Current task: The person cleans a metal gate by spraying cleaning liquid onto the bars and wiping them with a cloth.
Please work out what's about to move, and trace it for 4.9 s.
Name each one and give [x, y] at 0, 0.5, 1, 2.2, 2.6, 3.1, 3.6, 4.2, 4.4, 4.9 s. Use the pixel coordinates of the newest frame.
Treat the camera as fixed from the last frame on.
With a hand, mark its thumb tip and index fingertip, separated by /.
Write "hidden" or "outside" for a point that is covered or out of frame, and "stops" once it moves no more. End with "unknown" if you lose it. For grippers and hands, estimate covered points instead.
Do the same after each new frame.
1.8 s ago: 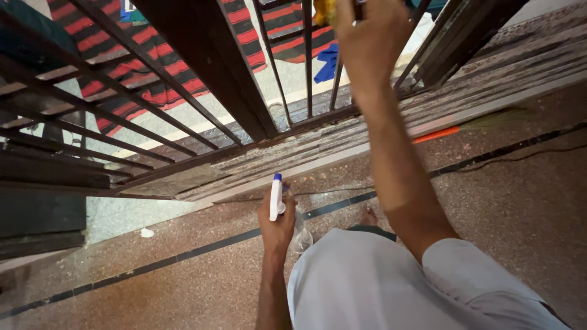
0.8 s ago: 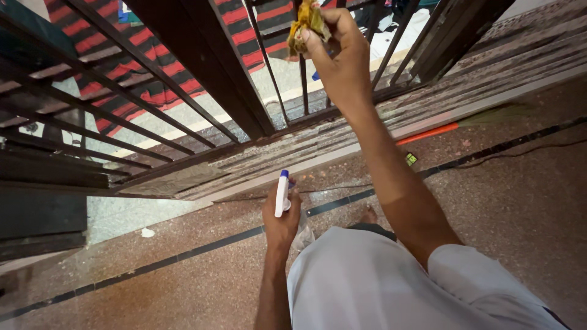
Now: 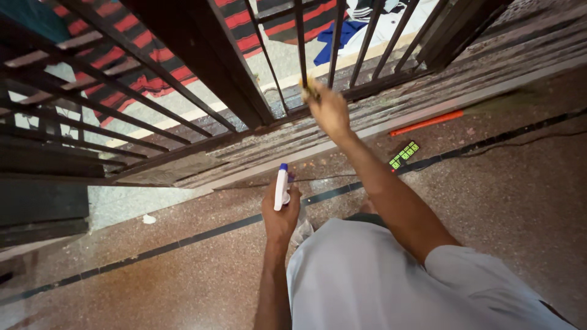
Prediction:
clear spray bottle with white and blue nozzle: [286, 202] [283, 199] [280, 200] [280, 200] [282, 196] [284, 196] [294, 193] [303, 185] [306, 186] [306, 188]
yellow cloth: [310, 90] [313, 86] outside outside [338, 7] [329, 25] [334, 26] [339, 39] [342, 23] [330, 76]
left hand: [294, 187]/[288, 174] [292, 187]/[286, 172] [291, 186]/[285, 173] [291, 186]/[285, 173] [294, 181]/[289, 166] [297, 180]/[292, 164] [305, 180]/[300, 165] [311, 175]/[307, 161] stops
right hand: [306, 94]/[308, 83] [309, 99]/[314, 89] outside [358, 2]/outside [350, 13]/outside [331, 32]/[341, 16] [322, 32]/[342, 22] [328, 41]/[347, 27] [327, 33]/[346, 23] [322, 75]/[334, 64]

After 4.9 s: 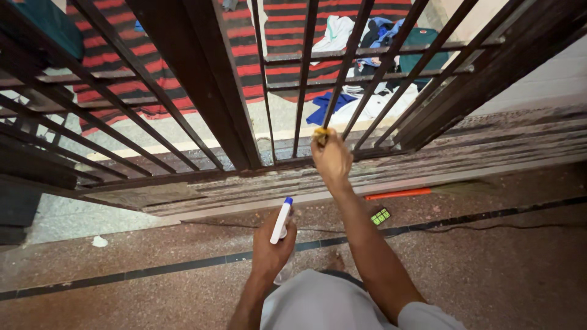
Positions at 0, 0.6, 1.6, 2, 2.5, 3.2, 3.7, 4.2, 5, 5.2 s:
clear spray bottle with white and blue nozzle: [283, 233] [288, 226] [302, 149] [305, 141] [309, 140] [312, 144] [310, 142] [301, 140] [295, 138] [296, 136]
yellow cloth: [321, 137] [319, 152] [338, 118] [326, 143] [324, 160] [332, 134] [346, 96] [372, 62] [351, 103] [340, 108]
left hand: [293, 224]/[289, 208] [300, 217]/[297, 201] [313, 140]/[316, 116] [316, 133]/[323, 115] [317, 133]/[323, 113] [316, 133]/[321, 114] [315, 134]/[321, 114] [308, 132]/[312, 116] [304, 133]/[307, 114] [304, 130]/[304, 114]
right hand: [314, 134]/[326, 128] [313, 153]/[321, 146] [333, 123]/[336, 107] [334, 148]/[331, 130] [328, 157]/[324, 145] [336, 140]/[336, 124] [349, 99]/[357, 79] [377, 72]/[389, 58] [364, 102]/[367, 96] [347, 116]/[350, 108]

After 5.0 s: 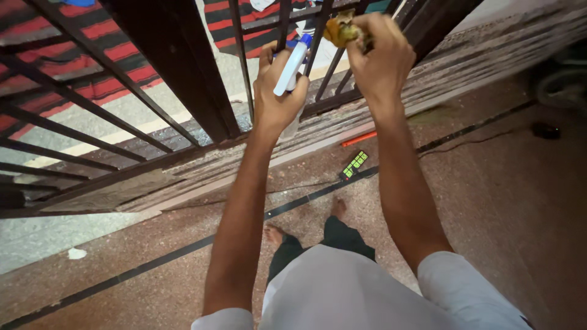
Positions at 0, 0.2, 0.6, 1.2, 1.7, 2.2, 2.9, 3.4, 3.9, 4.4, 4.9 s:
clear spray bottle with white and blue nozzle: [290, 85] [290, 83] [295, 84] [301, 92] [304, 85] stops
yellow cloth: [343, 32] [329, 42] [315, 94] [317, 111] [327, 100] [322, 103] [351, 56] [385, 10] [384, 6] outside outside
left hand: [299, 77]/[298, 54] [298, 75]/[294, 56] [299, 74]/[297, 53] [305, 79]/[306, 59] [308, 77]/[314, 54] [308, 80]/[313, 56] [309, 78]/[315, 52] [307, 78]/[313, 49] stops
right hand: [356, 29]/[362, 20] [338, 50]/[341, 39] [322, 91]/[320, 82] [327, 109]/[321, 98] [336, 98]/[330, 87] [330, 103]/[326, 96] [357, 63]/[352, 43] [391, 11]/outside [388, 10]/outside outside outside

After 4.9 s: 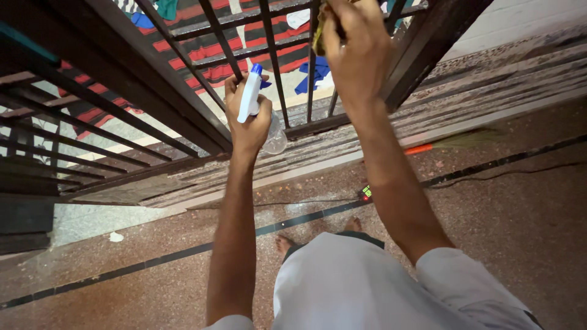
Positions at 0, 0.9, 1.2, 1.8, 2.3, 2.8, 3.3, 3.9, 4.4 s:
clear spray bottle with white and blue nozzle: [258, 109] [255, 110] [256, 111] [254, 111] [255, 112] [306, 121] [319, 134] [318, 164] [336, 170]
yellow cloth: [327, 27] [343, 21] [374, 10] [354, 16] [335, 66] [338, 101] [388, 128] [404, 137] [433, 133]
left hand: [260, 100]/[264, 77] [259, 103]/[262, 79] [259, 102]/[262, 80] [256, 101]/[261, 79] [258, 101]/[262, 79] [316, 112]/[316, 87] [328, 125]/[328, 107] [326, 154]/[323, 143] [344, 159]/[339, 151]
right hand: [337, 12]/outside [343, 20]/[346, 11] outside [358, 12]/[370, 5] [339, 55]/[345, 53] [342, 96]/[348, 90] [394, 124]/[405, 119] [410, 133]/[422, 127] [439, 132]/[452, 123]

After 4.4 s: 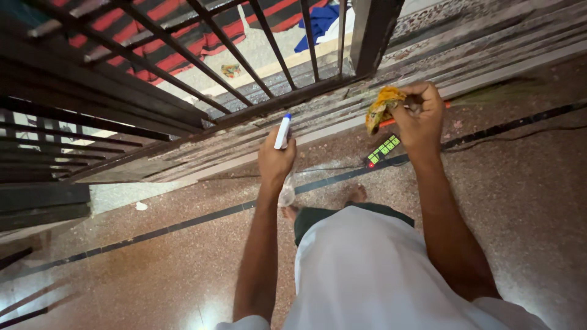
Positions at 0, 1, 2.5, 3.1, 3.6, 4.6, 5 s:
clear spray bottle with white and blue nozzle: [284, 148] [294, 108] [306, 97] [313, 158] [245, 185] [233, 184] [238, 186]
yellow cloth: [384, 105] [391, 104] [381, 74] [333, 76] [257, 72] [273, 65] [283, 89]
left hand: [292, 136]/[287, 127] [302, 95]/[297, 80] [319, 82]/[313, 67] [322, 156]/[318, 146] [253, 181]/[249, 167] [239, 178]/[235, 162] [243, 179]/[241, 165]
right hand: [392, 102]/[405, 92] [399, 100]/[414, 90] [390, 67]/[404, 56] [345, 70]/[340, 54] [270, 57]/[264, 44] [277, 62]/[281, 60] [287, 93]/[290, 88]

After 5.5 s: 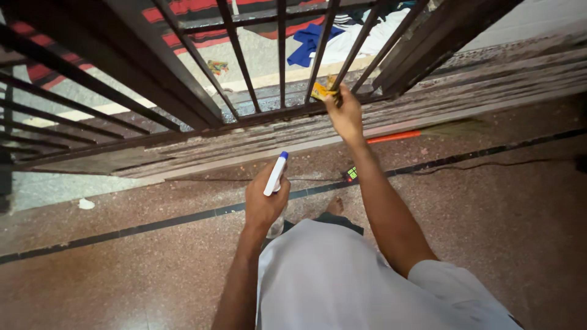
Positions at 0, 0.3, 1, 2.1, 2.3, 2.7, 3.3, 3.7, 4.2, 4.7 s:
clear spray bottle with white and blue nozzle: [277, 186] [277, 187] [270, 185] [263, 179] [259, 177] [256, 175] stops
yellow cloth: [325, 91] [324, 94] [334, 95] [357, 33] [362, 24] outside outside outside outside outside
left hand: [284, 177]/[282, 163] [284, 178]/[282, 163] [278, 177]/[275, 162] [272, 171]/[272, 155] [269, 169]/[269, 153] [266, 167]/[268, 151] stops
right hand: [331, 97]/[334, 85] [336, 99]/[334, 90] [339, 96]/[337, 85] [357, 48]/[363, 34] [368, 32]/[375, 17] outside outside outside outside outside

